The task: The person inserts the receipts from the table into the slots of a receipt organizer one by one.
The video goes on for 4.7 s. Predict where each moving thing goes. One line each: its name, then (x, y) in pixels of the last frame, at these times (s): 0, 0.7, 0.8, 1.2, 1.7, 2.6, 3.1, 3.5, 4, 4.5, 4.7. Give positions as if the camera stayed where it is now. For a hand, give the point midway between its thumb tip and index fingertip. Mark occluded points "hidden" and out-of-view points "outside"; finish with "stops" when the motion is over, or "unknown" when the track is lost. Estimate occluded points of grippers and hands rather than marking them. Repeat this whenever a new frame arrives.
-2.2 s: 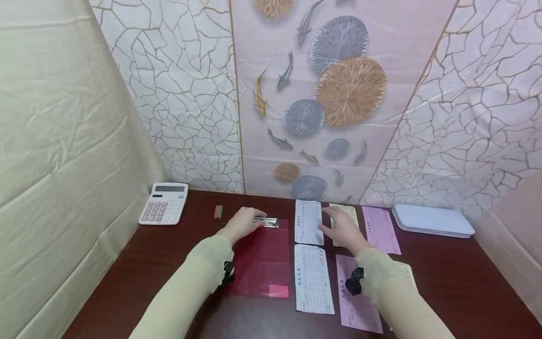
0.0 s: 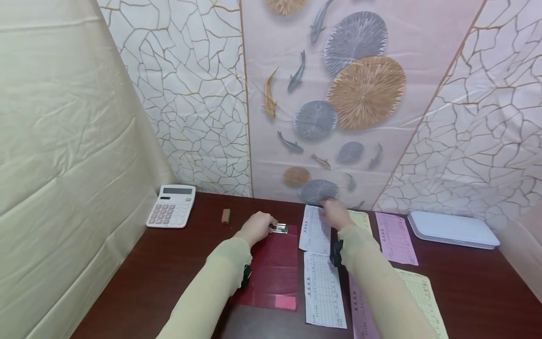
white paper receipt: (314, 230) (308, 222) (310, 220) (313, 218) (319, 216) (301, 241) (286, 249) (279, 246) stops
right hand: (326, 210) (331, 209) (333, 209) (339, 210) (347, 213) (329, 241) (314, 245) (305, 243) (297, 242) stops

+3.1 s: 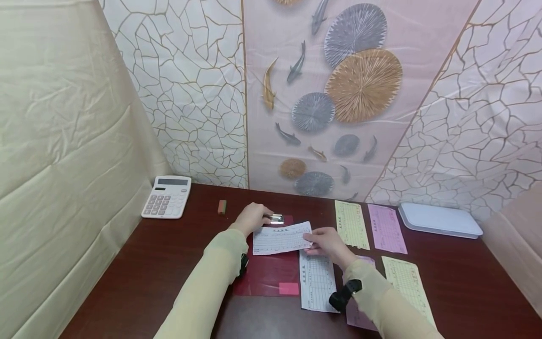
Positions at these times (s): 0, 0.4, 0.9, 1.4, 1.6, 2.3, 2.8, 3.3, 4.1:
white paper receipt: (282, 239) (275, 236) (272, 236) (273, 235) (273, 236) (273, 231) stops
right hand: (309, 235) (300, 233) (292, 233) (292, 232) (292, 232) (293, 227) (292, 226) (294, 225) (321, 217)

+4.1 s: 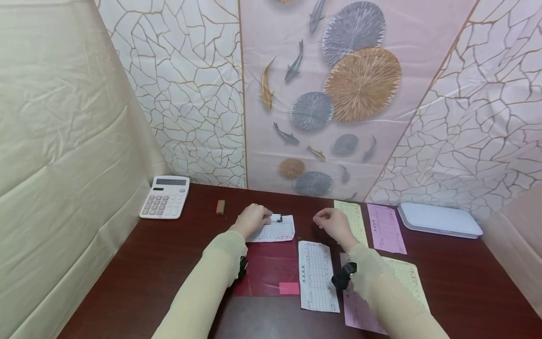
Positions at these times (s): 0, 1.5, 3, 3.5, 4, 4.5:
yellow paper receipt: (354, 220) (345, 224) (339, 224) (336, 217) stops
right hand: (320, 218) (349, 205) (358, 205) (360, 207) (369, 208) (366, 209)

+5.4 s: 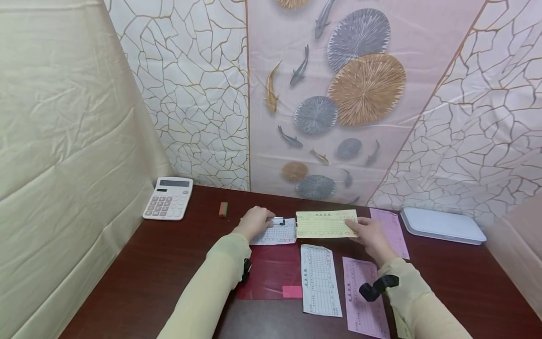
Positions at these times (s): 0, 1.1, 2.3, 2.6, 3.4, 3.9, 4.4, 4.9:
yellow paper receipt: (327, 224) (294, 237) (275, 240) (274, 240) (273, 240) (274, 239) (274, 234) (273, 235)
right hand: (351, 219) (320, 230) (298, 235) (296, 234) (295, 232) stops

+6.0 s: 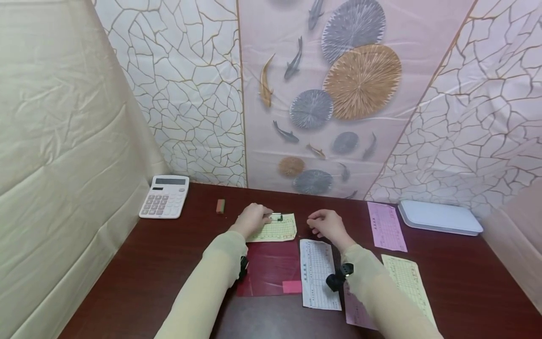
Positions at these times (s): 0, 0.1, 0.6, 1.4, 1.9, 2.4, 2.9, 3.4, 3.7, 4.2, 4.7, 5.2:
pink paper receipt: (386, 227) (386, 227) (386, 227) (386, 227) (378, 223) (376, 224) (367, 227) (363, 225) (359, 224) (350, 214) (350, 213) (346, 211)
right hand: (313, 219) (319, 219) (351, 219) (382, 208) (385, 201) (383, 208) (379, 212) (378, 211) (381, 210) (377, 208) stops

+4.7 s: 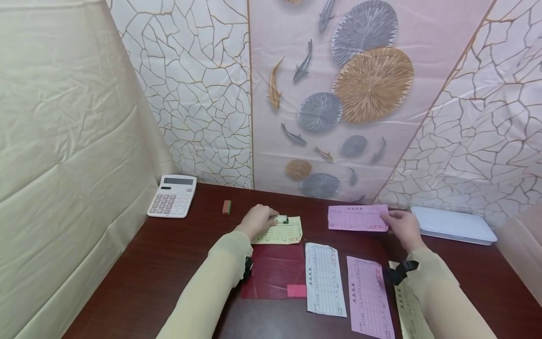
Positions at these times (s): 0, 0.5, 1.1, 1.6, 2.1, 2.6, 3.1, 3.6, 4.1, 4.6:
pink paper receipt: (357, 218) (353, 216) (334, 223) (318, 228) (305, 235) (301, 237) (300, 242) (286, 240) (277, 238) (277, 240)
right hand: (387, 214) (383, 214) (363, 218) (346, 223) (332, 227) (328, 232) (328, 234) (315, 232) (302, 231) (301, 234)

